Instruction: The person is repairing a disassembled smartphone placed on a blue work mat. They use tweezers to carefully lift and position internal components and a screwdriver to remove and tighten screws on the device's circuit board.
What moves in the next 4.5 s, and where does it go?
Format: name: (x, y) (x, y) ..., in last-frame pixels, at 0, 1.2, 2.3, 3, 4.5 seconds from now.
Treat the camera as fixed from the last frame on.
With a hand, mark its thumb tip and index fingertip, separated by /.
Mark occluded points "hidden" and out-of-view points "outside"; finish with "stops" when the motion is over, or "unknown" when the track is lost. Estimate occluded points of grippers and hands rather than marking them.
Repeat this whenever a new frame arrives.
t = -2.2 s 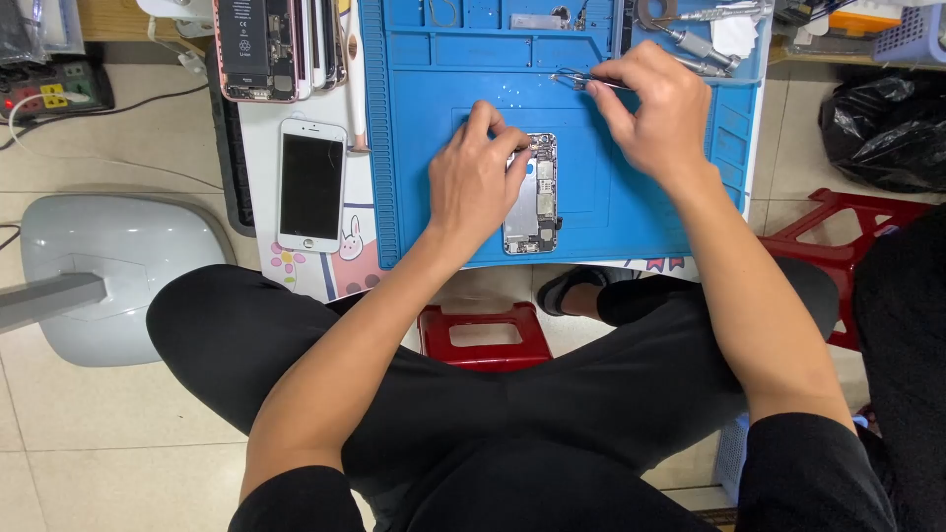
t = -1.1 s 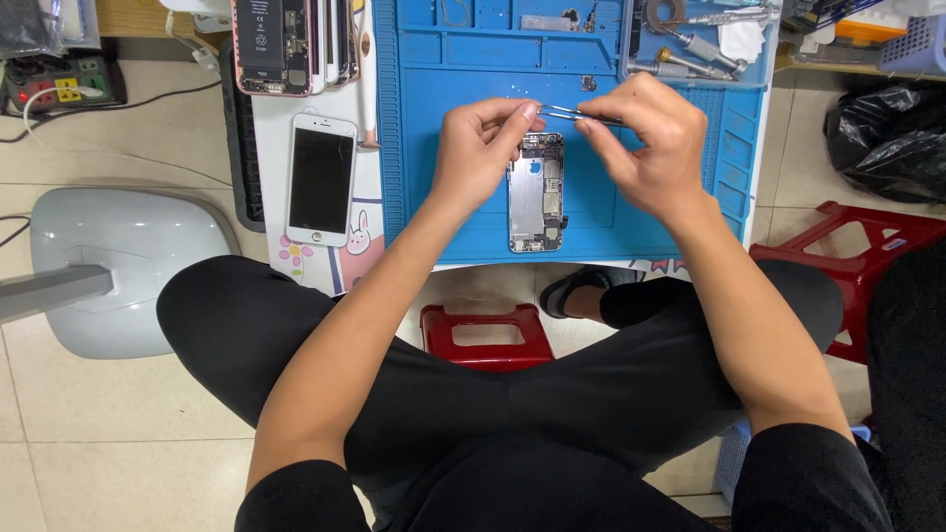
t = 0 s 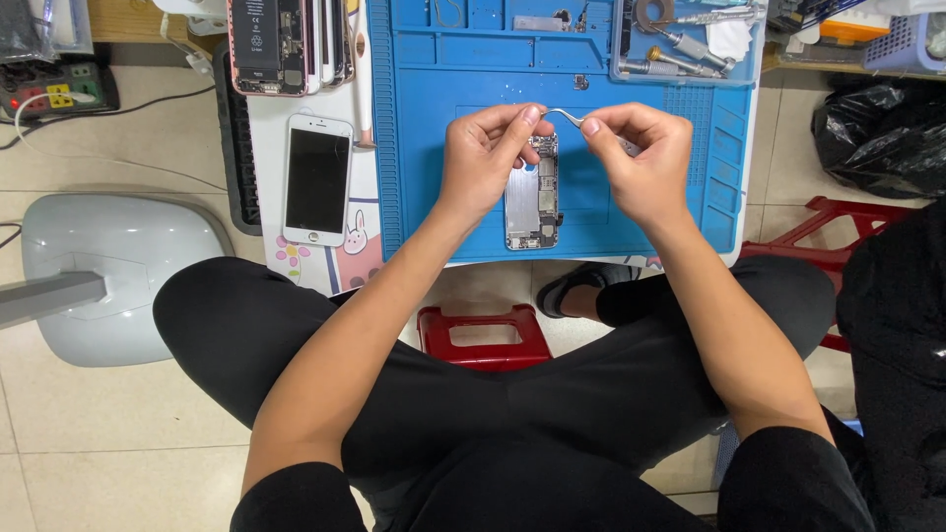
curved metal tweezers: (591, 129) (594, 148) (587, 154) (589, 136) (572, 141)
tiny metal phone bracket: (542, 112) (550, 133) (546, 132) (541, 134) (529, 135)
left hand: (536, 111)/(545, 106) (531, 140)/(526, 138) (531, 136)/(524, 136) (526, 144)/(528, 140) (522, 146)/(512, 127)
right hand: (587, 114)/(579, 121) (586, 136)/(579, 145) (581, 139)/(572, 152) (585, 136)/(584, 131) (566, 136)/(565, 141)

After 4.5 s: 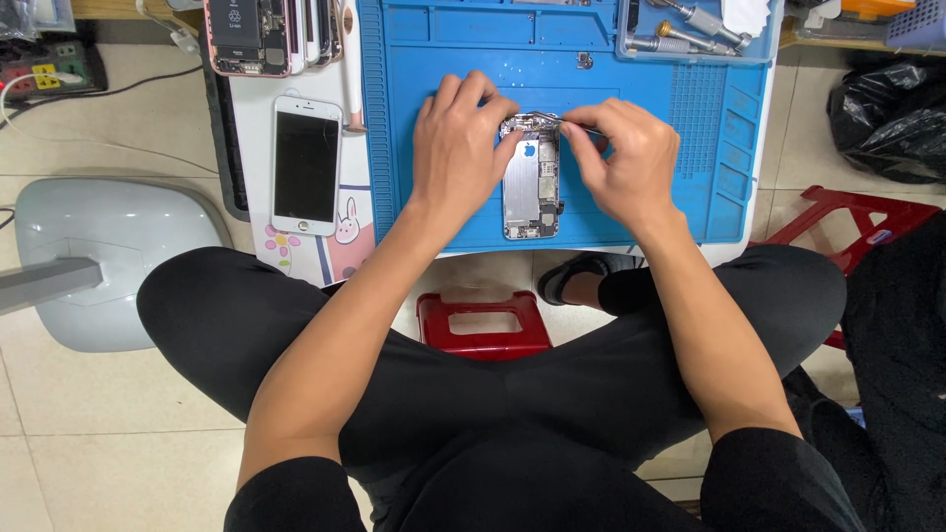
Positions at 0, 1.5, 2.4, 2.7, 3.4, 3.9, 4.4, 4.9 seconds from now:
curved metal tweezers: (573, 126) (581, 125) (591, 123) (596, 122) (596, 136) (592, 137) (590, 140) (602, 108)
tiny metal phone bracket: (528, 118) (528, 119) (538, 106) (541, 105) (547, 117) stops
left hand: (520, 130)/(510, 110) (525, 130)/(515, 110) (534, 110)/(537, 97) (538, 114)/(536, 94) (531, 125)/(525, 128) (521, 116)/(519, 123) (528, 121)/(525, 120) (527, 122)/(523, 118)
right hand: (567, 120)/(565, 125) (574, 119)/(569, 122) (583, 112)/(578, 119) (589, 110)/(583, 117) (586, 124)/(580, 133) (587, 123)/(580, 135) (584, 127)/(579, 136) (608, 108)/(604, 87)

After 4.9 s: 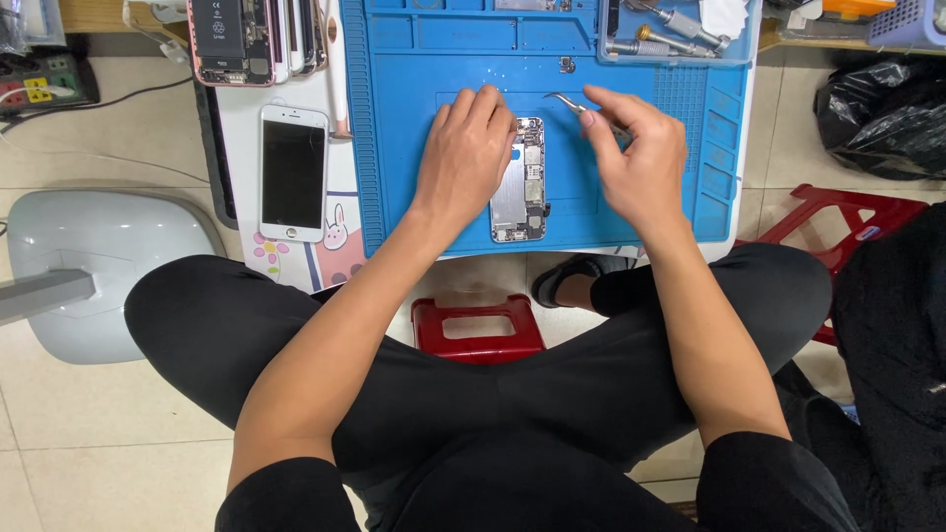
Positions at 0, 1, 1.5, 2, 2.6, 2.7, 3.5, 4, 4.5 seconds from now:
curved metal tweezers: (582, 111) (561, 128) stops
left hand: (510, 126)/(507, 122) (506, 119)/(503, 127) (507, 118)/(504, 123) (504, 119)/(503, 126) (506, 120)/(504, 127) (506, 122)/(503, 126) (509, 129)/(509, 131) (510, 126)/(510, 130) (536, 189)/(524, 134)
right hand: (588, 112)/(584, 91) (560, 125)/(553, 122) stops

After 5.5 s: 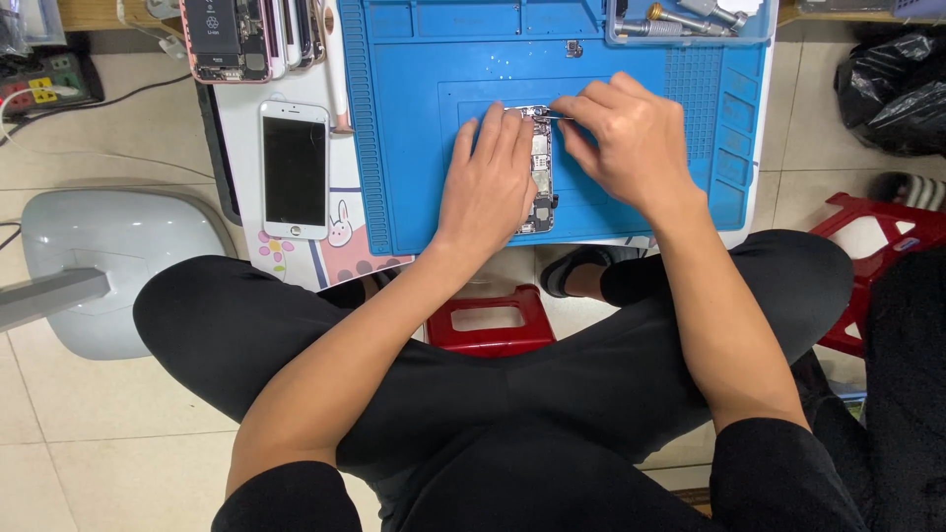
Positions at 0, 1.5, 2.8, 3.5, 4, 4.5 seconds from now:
curved metal tweezers: (562, 118) (570, 88) (669, 52) (604, 55) (603, 54) (604, 101)
left hand: (532, 173)/(527, 118) (527, 179)/(530, 131) (527, 176)/(536, 131) (526, 156)/(536, 122) (509, 130)/(535, 101) (528, 114)/(530, 115)
right hand: (566, 114)/(559, 106) (547, 103)/(553, 113) (662, 36)/(646, 8) (577, 49)/(577, 61) (573, 48)/(571, 61) (566, 103)/(562, 134)

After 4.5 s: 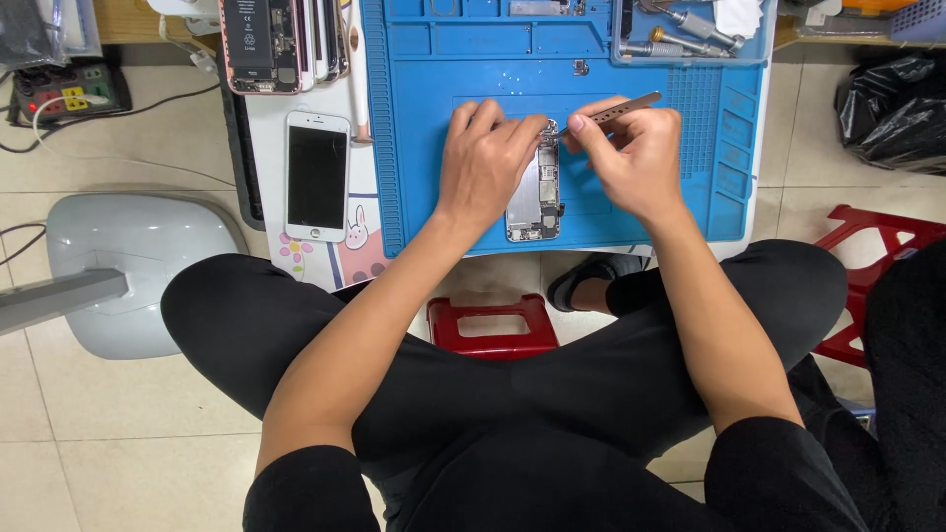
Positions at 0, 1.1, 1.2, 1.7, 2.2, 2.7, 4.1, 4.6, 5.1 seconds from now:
curved metal tweezers: (609, 114) (627, 145) (621, 151) (612, 151) (606, 151) (604, 147) (581, 119) stops
left hand: (537, 126)/(539, 126) (537, 128)/(526, 128) (537, 128)/(526, 128) (535, 126)/(527, 128) (534, 127)/(527, 127) (534, 129)/(526, 129) (508, 166)/(522, 168) stops
right hand: (573, 115)/(570, 144) (570, 140)/(572, 136) (565, 137)/(564, 141) (562, 138)/(562, 141) (559, 139)/(558, 143) (557, 138)/(558, 138) (563, 122)/(564, 124) stops

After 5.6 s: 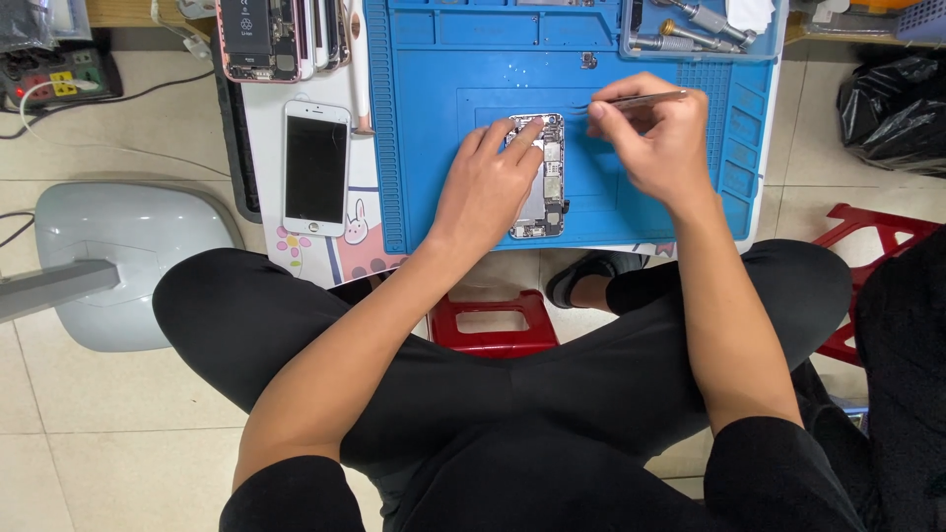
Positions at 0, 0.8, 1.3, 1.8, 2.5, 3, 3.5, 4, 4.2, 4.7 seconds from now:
curved metal tweezers: (630, 102) (693, 129) stops
silver precision screwdriver: (708, 18) (708, 18) (733, 1) (646, 69) (605, 85) (600, 87) (598, 89) stops
left hand: (517, 162)/(530, 163) (563, 214)/(546, 144) stops
right hand: (595, 103)/(593, 107) (729, 73)/(715, 64) (728, 5)/(763, 10) (620, 80)/(632, 80) (575, 93)/(571, 101) (574, 96)/(570, 108) (570, 97)/(569, 109) (566, 101)/(566, 106) stops

